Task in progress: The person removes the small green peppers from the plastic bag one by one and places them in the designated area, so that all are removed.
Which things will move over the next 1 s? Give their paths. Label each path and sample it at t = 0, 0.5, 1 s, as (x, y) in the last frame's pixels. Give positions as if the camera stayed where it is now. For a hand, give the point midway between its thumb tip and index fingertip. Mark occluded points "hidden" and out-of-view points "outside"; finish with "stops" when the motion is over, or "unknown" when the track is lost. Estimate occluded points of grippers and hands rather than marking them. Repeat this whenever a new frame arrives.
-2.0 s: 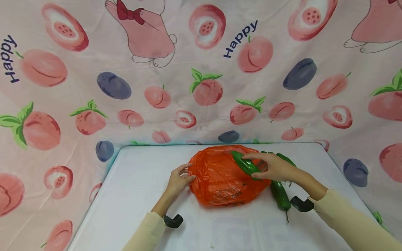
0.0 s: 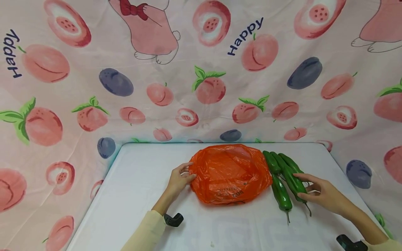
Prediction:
small green pepper: (295, 185) (297, 193) (296, 198)
right hand: (295, 184) (297, 192) (296, 196)

